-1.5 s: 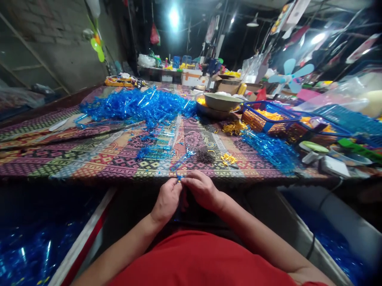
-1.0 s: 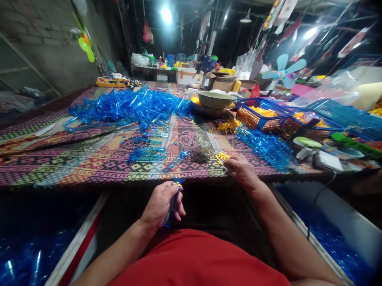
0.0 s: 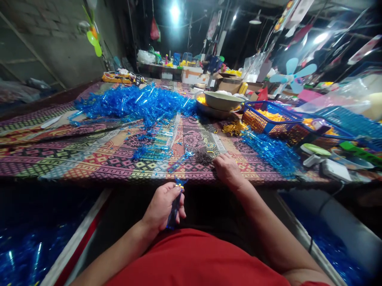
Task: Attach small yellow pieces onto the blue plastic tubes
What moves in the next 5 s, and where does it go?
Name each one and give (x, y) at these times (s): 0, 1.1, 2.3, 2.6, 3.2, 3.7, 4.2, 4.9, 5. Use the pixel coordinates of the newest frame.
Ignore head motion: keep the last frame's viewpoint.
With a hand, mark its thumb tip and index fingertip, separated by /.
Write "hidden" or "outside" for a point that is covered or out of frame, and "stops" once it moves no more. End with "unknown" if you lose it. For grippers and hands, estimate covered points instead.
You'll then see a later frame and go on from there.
blue plastic tube half with yellow fittings: (175, 205) (172, 204) (177, 190) (177, 190) (177, 190) (177, 192) (173, 211) (178, 198) (178, 197)
left hand: (183, 186)/(182, 193) (179, 185)/(179, 192) (180, 186)/(180, 198) (179, 189)/(179, 198) (179, 188)/(178, 198) (178, 192)/(178, 201) (181, 194)/(182, 203) (182, 196)/(183, 201) (181, 197)/(183, 200)
right hand: (214, 162)/(215, 166) (202, 167)/(203, 170) (186, 185)/(187, 188) (184, 185)/(185, 188) (184, 185)/(185, 187) (184, 186)/(186, 190) (185, 187)/(183, 188) stops

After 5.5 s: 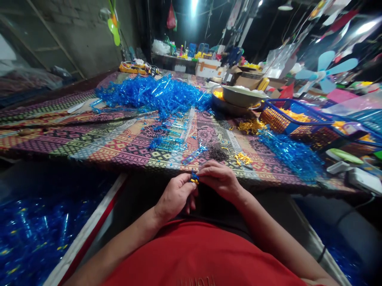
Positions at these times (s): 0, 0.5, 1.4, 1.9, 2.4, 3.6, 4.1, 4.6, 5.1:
blue plastic tube half with yellow fittings: (193, 186) (188, 180) (174, 180) (169, 187) (173, 185) (190, 178) (190, 179) (191, 175) (190, 173)
translucent blue plastic tube half: (194, 155) (194, 155) (194, 155) (187, 159) (197, 162) (198, 176) (199, 176) (198, 170) (197, 166)
left hand: (195, 185)/(198, 190) (190, 180)/(193, 184) (176, 173)/(180, 181) (170, 171)/(174, 176) (174, 172)/(177, 174) (196, 173)/(197, 162) (196, 174)/(197, 162) (196, 174)/(200, 163) (195, 173)/(199, 165)
right hand: (201, 179)/(197, 177) (196, 177)/(189, 175) (175, 177)/(174, 176) (195, 159)/(187, 154) (208, 163)/(199, 159) (198, 172)/(197, 164) (198, 172)/(196, 166) (198, 173)/(196, 167) (195, 170)/(196, 170)

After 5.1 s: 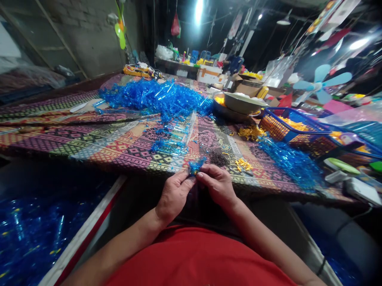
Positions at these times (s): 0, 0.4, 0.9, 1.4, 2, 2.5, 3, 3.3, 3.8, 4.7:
left hand: (197, 178)/(201, 169) (197, 177)/(201, 168) (196, 179)/(201, 169) (196, 180)/(201, 172) (196, 180)/(200, 168) (197, 182)/(202, 172) (198, 181)/(204, 172) (197, 181)/(205, 170) (198, 184)/(204, 172) (197, 188)/(201, 178)
right hand: (198, 175)/(198, 175) (200, 176)/(200, 176) (198, 175)/(199, 178) (197, 175)/(199, 181) (200, 176)/(202, 179) (202, 176)/(201, 178) (200, 177)/(202, 181) (197, 176)/(201, 180) (200, 180)/(201, 180) (197, 183)/(198, 184)

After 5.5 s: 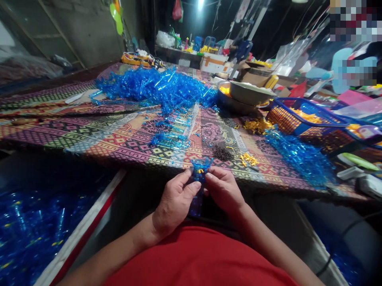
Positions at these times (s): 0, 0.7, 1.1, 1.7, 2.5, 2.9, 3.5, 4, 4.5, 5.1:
blue plastic tube half with yellow fittings: (196, 189) (199, 183) (197, 182) (191, 188) (190, 181) (188, 189) (195, 192) (195, 195) (194, 197) (194, 198)
translucent blue plastic tube half: (204, 180) (206, 174) (205, 173) (208, 179) (201, 155) (209, 163) stops
left hand: (200, 183)/(202, 167) (201, 186)/(208, 172) (201, 185)/(207, 172) (194, 178)/(198, 177) (196, 176)/(201, 173) (194, 172)/(197, 178) (198, 178)/(199, 176) (197, 182)/(198, 180) (197, 185)/(198, 183) (199, 185)/(199, 185)
right hand: (206, 175)/(206, 181) (206, 178)/(208, 179) (203, 178)/(206, 180) (208, 166)/(209, 169) (200, 174)/(193, 171) (230, 162)/(224, 162) (259, 164)/(256, 165) (279, 162)/(277, 161) (304, 171)/(304, 169) (284, 163)/(283, 156)

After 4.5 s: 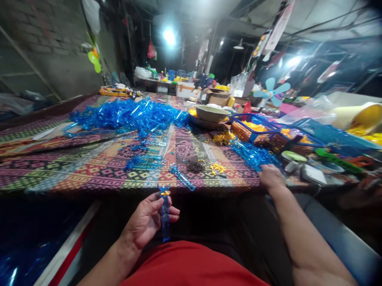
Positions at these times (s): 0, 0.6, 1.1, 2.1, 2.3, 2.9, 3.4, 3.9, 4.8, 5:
blue plastic tube half with yellow fittings: (165, 214) (165, 215) (166, 214) (166, 215) (162, 213) (171, 198) (171, 197) (173, 189) (175, 197) (173, 196)
translucent blue plastic tube half: hidden (247, 164) (235, 163) (229, 166) (228, 164) (181, 195) (180, 194) (180, 182) (177, 195) (175, 194)
left hand: (168, 201)/(169, 199) (169, 201)/(170, 200) (167, 201)/(169, 197) (168, 204)/(170, 201) (165, 201)/(166, 198) (176, 195)/(177, 186) (177, 195)/(179, 180) (178, 194)/(184, 184) (172, 199)/(177, 184) (171, 201)/(178, 189)
right hand: (262, 172)/(262, 171) (246, 168)/(245, 162) (241, 165)/(238, 161) (229, 168)/(228, 166) (230, 167)/(230, 165) (184, 191)/(179, 183) (180, 190)/(176, 181) (179, 190)/(176, 191) (176, 185)/(178, 188) (173, 186)/(177, 185)

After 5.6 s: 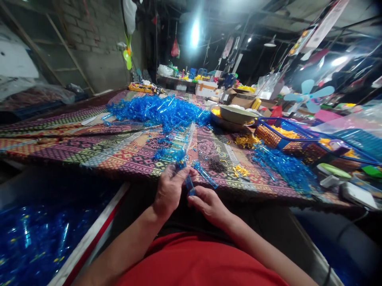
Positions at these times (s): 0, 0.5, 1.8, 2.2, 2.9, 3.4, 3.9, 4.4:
blue plastic tube half with yellow fittings: (186, 177) (192, 171) (213, 184) (198, 200) (198, 188) (200, 186) (192, 187) (194, 186)
translucent blue plastic tube half: (187, 176) (193, 170) (215, 184) (200, 198) (200, 188) (201, 185) (194, 186) (196, 185)
left hand: (191, 168)/(192, 168) (204, 171)/(199, 168) (206, 200)/(211, 194) (195, 206)/(205, 207) (198, 197)/(199, 187) (198, 196)/(205, 185) (187, 192)/(186, 191) (201, 191)/(204, 183)
right hand: (188, 196)/(191, 203) (193, 193)/(198, 204) (197, 198)/(202, 180) (213, 201)/(208, 178) (202, 195)/(198, 182) (201, 191)/(197, 182) (202, 190)/(199, 177) (208, 189)/(202, 178)

